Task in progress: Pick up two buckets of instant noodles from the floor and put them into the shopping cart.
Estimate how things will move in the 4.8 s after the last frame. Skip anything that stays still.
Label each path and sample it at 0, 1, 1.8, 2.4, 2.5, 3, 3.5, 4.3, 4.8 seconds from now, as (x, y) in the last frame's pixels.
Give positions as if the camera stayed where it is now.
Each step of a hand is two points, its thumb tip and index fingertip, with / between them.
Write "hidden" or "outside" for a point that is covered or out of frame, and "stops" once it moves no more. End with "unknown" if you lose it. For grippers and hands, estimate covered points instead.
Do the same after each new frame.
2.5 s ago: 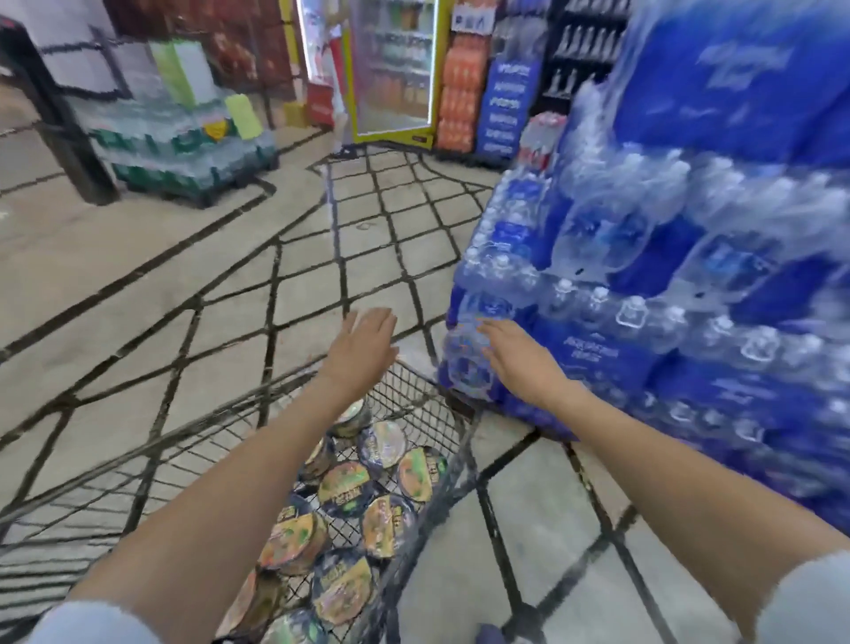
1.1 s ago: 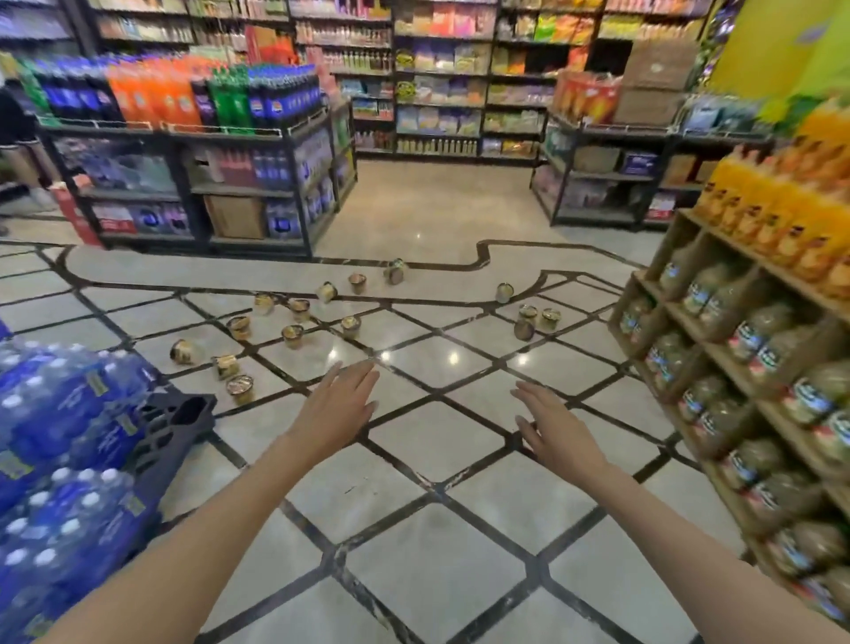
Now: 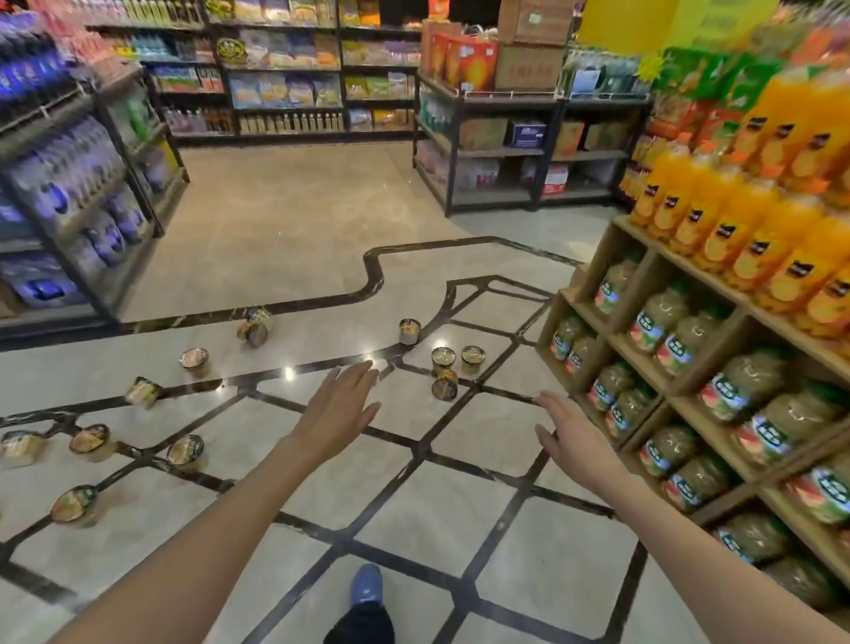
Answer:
yellow noodle bucket with green label: (444, 359) (444, 359) (442, 358) (445, 357) (447, 356) (447, 303) (439, 207) (421, 196) (351, 230)
yellow noodle bucket with green label: (473, 359) (473, 359) (473, 358) (471, 356) (471, 355) (475, 304) (479, 202) (466, 186) (371, 212)
left hand: (376, 401)/(373, 369) (443, 263)/(441, 251) (440, 369)/(434, 347) (449, 367)/(441, 349) (451, 364)/(442, 348) (454, 304)/(438, 299) (449, 194)/(432, 207) (429, 179)/(412, 195) (362, 212)/(327, 240)
right hand: (537, 422)/(537, 392) (516, 271)/(517, 263) (476, 369)/(486, 353) (465, 366)/(476, 352) (465, 365)/(476, 352) (470, 308)/(480, 301) (479, 192)/(476, 203) (468, 171)/(458, 185) (386, 193)/(357, 213)

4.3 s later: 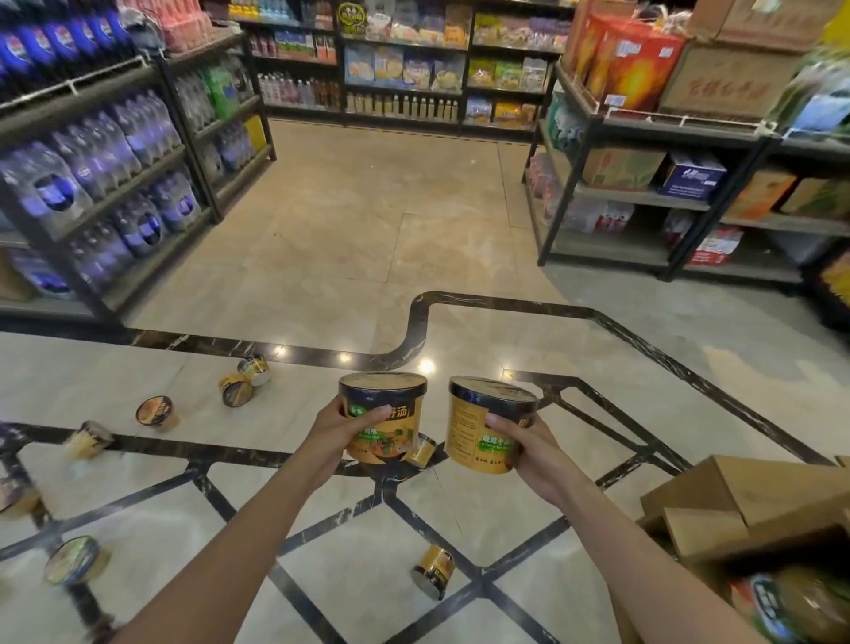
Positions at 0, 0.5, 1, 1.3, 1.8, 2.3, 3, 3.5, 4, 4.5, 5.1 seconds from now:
yellow noodle bucket with green label: (382, 417) outside hidden hidden hidden hidden hidden hidden hidden hidden hidden
yellow noodle bucket with green label: (489, 424) (178, 522) hidden hidden hidden hidden hidden hidden hidden hidden hidden
left hand: (393, 408)/(378, 389) outside unknown
right hand: (486, 427)/(480, 397) (142, 574)/(150, 510) unknown

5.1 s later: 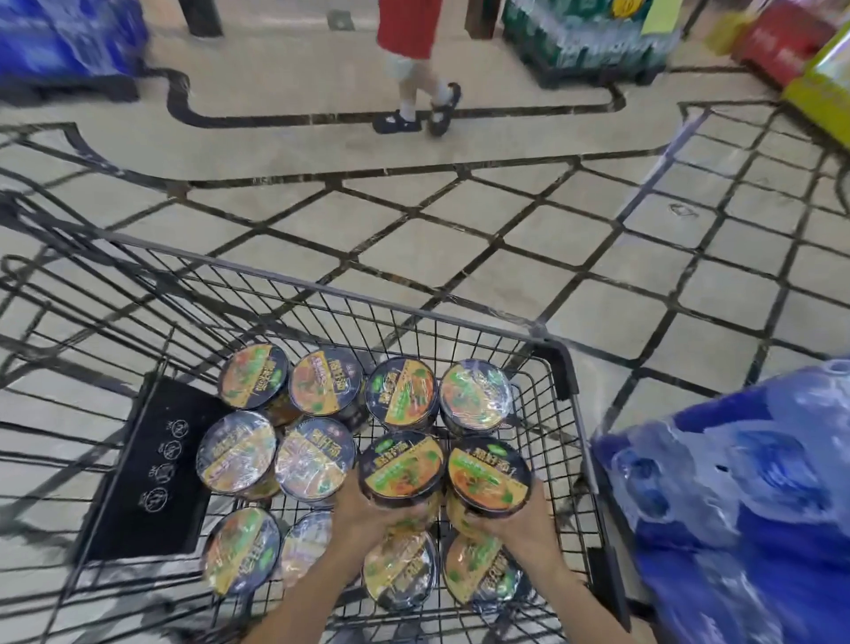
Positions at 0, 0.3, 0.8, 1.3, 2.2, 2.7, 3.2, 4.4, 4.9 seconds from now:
left hand: (432, 515)/(381, 465) (430, 510)/(362, 472) (421, 512)/(361, 465) (426, 502)/(364, 456) (425, 501)/(365, 476) (382, 374)/(362, 355) (444, 258)/(416, 219) unknown
right hand: (455, 537)/(499, 476) (457, 523)/(500, 471) (475, 528)/(499, 476) (477, 516)/(513, 457) (477, 512)/(516, 476) (512, 386)/(514, 370) (560, 269)/(555, 241) unknown

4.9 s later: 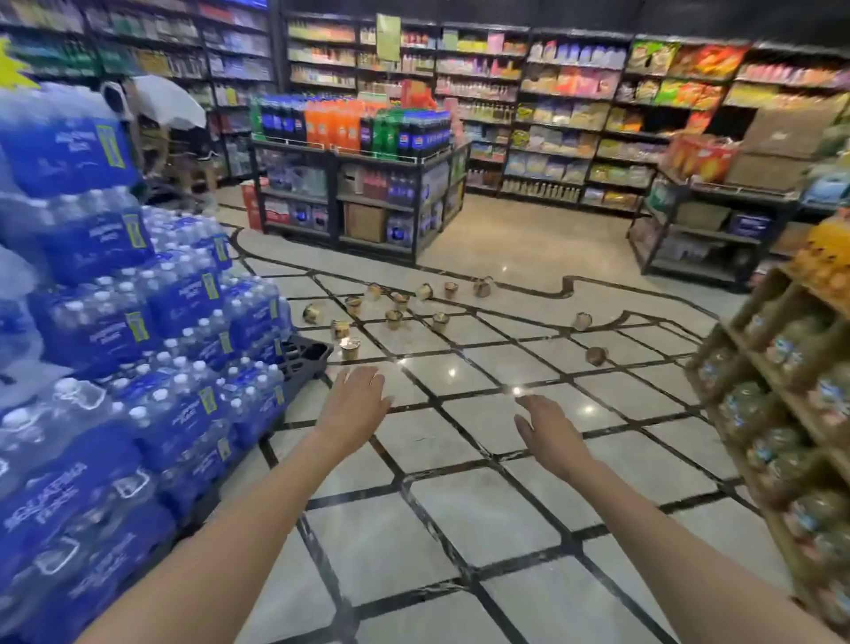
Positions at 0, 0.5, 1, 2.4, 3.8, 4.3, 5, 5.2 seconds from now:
yellow noodle bucket with dark lid: (582, 321) (582, 321) (582, 321) (582, 321) (585, 319) (583, 324) (579, 264) (579, 239)
yellow noodle bucket with red label: (596, 356) (596, 356) (596, 356) (596, 356) (596, 356) (597, 350) (612, 276) (614, 245)
left hand: (392, 391)/(382, 369) (501, 342)/(493, 333) (529, 288)/(525, 282) (595, 214)/(595, 211) (589, 319)/(580, 317) (589, 325)/(576, 320) (586, 261)/(574, 261) (586, 236)/(573, 236)
right hand: (518, 414)/(519, 397) (612, 381)/(619, 372) (617, 323)/(624, 320) (651, 242)/(650, 238) (607, 355)/(600, 349) (606, 347)/(597, 344) (608, 272)/(612, 270) (611, 235)/(612, 244)

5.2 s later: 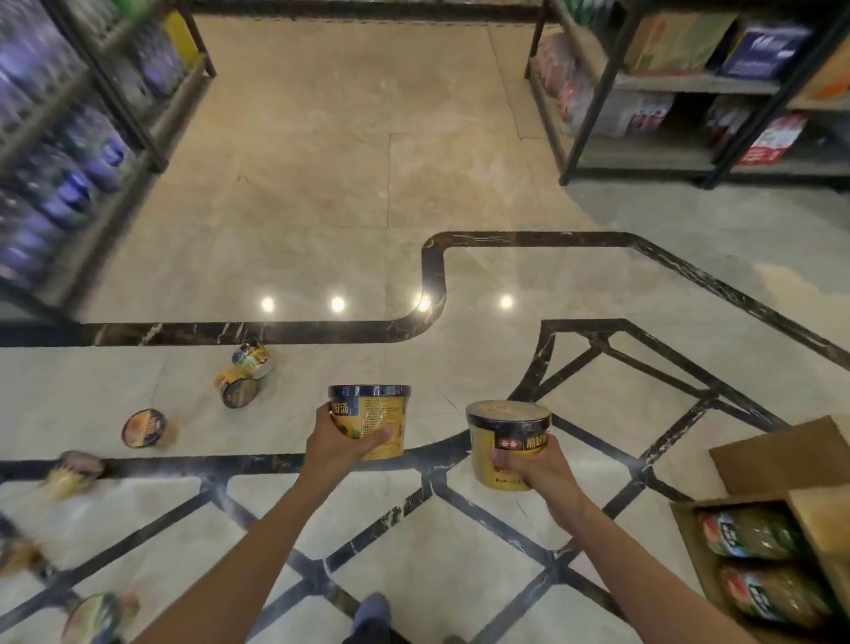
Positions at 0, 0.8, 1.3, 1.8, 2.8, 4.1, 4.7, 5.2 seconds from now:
yellow noodle bucket with dark lid: (371, 420) (204, 448) outside hidden hidden hidden hidden hidden
yellow noodle bucket with red label: (507, 444) (400, 398) outside hidden hidden hidden hidden hidden
left hand: (389, 428)/(347, 403) (231, 459)/(163, 420) outside unknown
right hand: (486, 461)/(499, 422) (360, 430)/(382, 379) outside unknown

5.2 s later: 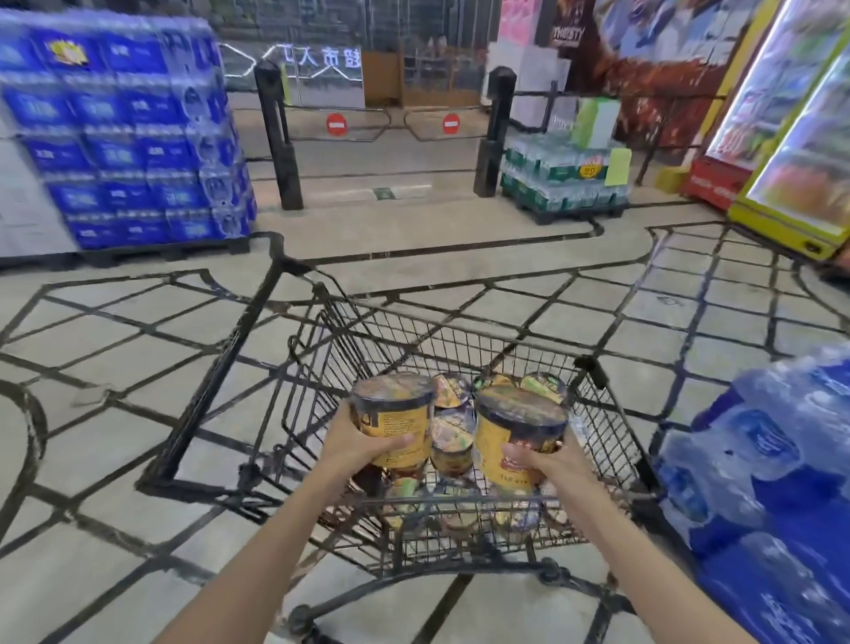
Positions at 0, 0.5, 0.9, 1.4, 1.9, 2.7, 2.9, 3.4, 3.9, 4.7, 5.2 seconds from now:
yellow noodle bucket with dark lid: (394, 418) (409, 406) (413, 414) (407, 460) (410, 479) (404, 495) (398, 503) (402, 499) (404, 484) (433, 447) (433, 447)
yellow noodle bucket with red label: (519, 436) (465, 407) (463, 412) (458, 450) (462, 478) (460, 487) (457, 488) (457, 486) (458, 481) (468, 476) (468, 476)
left hand: (416, 440)/(367, 399) (424, 435)/(391, 415) (406, 405)/(402, 424) (401, 466)/(394, 461) (401, 489)/(394, 479) (396, 502)/(385, 497) (388, 511)/(375, 503) (390, 506)/(381, 497) (386, 484)/(380, 487) (478, 348)/(474, 339) (665, 396)/(684, 376)
right hand: (502, 456)/(530, 410) (458, 445)/(476, 422) (471, 421)/(472, 427) (467, 471)/(467, 455) (473, 499)/(471, 475) (468, 499)/(473, 486) (467, 502)/(470, 485) (471, 502)/(470, 483) (480, 477)/(480, 474) (531, 366)/(526, 359) (764, 467)/(768, 445)

